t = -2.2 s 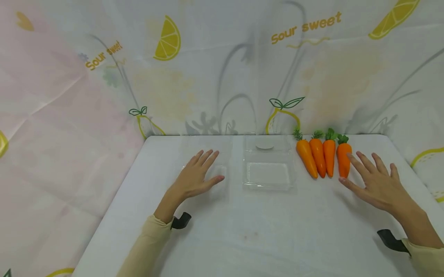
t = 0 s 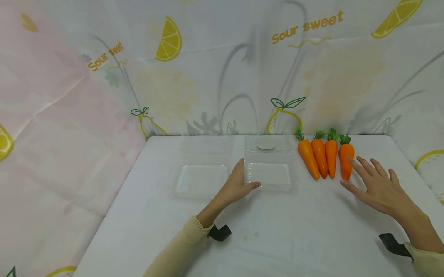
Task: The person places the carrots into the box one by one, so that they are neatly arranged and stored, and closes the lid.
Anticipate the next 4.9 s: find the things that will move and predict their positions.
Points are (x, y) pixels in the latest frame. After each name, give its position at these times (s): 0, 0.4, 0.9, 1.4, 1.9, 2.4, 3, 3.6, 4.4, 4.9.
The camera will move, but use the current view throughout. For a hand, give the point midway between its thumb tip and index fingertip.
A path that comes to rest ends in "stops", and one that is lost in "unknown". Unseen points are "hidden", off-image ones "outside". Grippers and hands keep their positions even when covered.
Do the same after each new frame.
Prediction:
right hand: (343, 172) (343, 172) (344, 172) (347, 169) (350, 162) (349, 156) (348, 157) (347, 159) (353, 160) (352, 157)

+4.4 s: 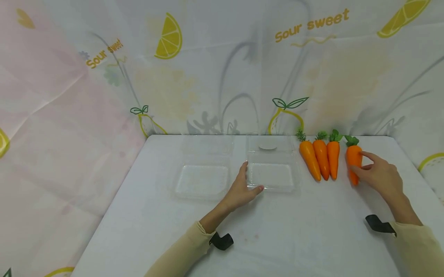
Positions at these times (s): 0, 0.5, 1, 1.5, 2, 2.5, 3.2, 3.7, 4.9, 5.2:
orange toy carrot: (354, 160) (353, 158) (338, 154) (323, 153) (309, 153) (296, 154) (281, 160) (273, 166) (267, 173) (266, 176)
right hand: (356, 162) (355, 159) (340, 155) (326, 152) (312, 153) (296, 154) (281, 161) (274, 168) (269, 175) (268, 179)

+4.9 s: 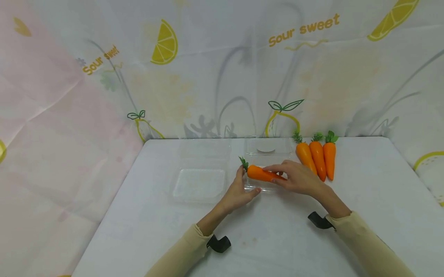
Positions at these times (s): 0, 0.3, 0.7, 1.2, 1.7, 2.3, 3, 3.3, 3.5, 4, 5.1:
right hand: (266, 177) (265, 181) (266, 184) (267, 180) (273, 171) (288, 165) (313, 161) (319, 158) (322, 157) (327, 154) (328, 156)

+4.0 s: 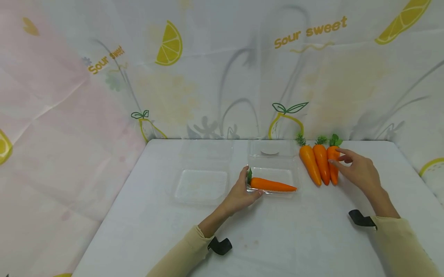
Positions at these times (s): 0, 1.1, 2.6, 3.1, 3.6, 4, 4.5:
orange toy carrot: (334, 161) (333, 160) (338, 157) (328, 156) (315, 155) (305, 153) (293, 156)
right hand: (332, 157) (332, 159) (336, 154) (328, 152) (315, 151) (305, 151) (293, 154)

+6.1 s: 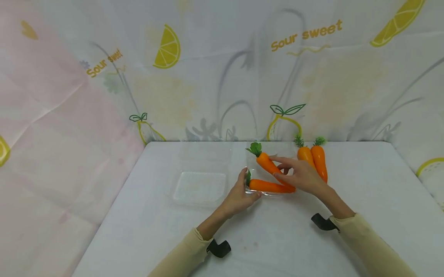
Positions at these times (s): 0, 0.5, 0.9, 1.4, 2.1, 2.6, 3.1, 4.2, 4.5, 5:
orange toy carrot: (271, 167) (268, 170) (266, 172) stops
right hand: (269, 168) (265, 172) (264, 175) (264, 177) (264, 177) (272, 166) (283, 155) (289, 151) stops

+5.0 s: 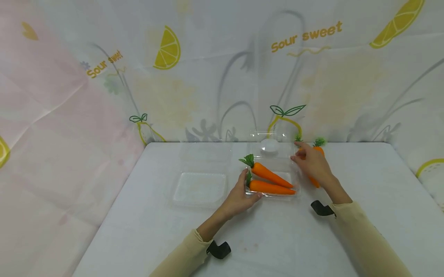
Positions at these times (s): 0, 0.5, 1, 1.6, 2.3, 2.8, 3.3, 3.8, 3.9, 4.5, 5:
clear plastic clamshell box with oval label: (272, 166) (272, 163) (272, 166) (273, 175) stops
right hand: (290, 150) (295, 150) (293, 156) (295, 166) (296, 173) (294, 175) (295, 176) stops

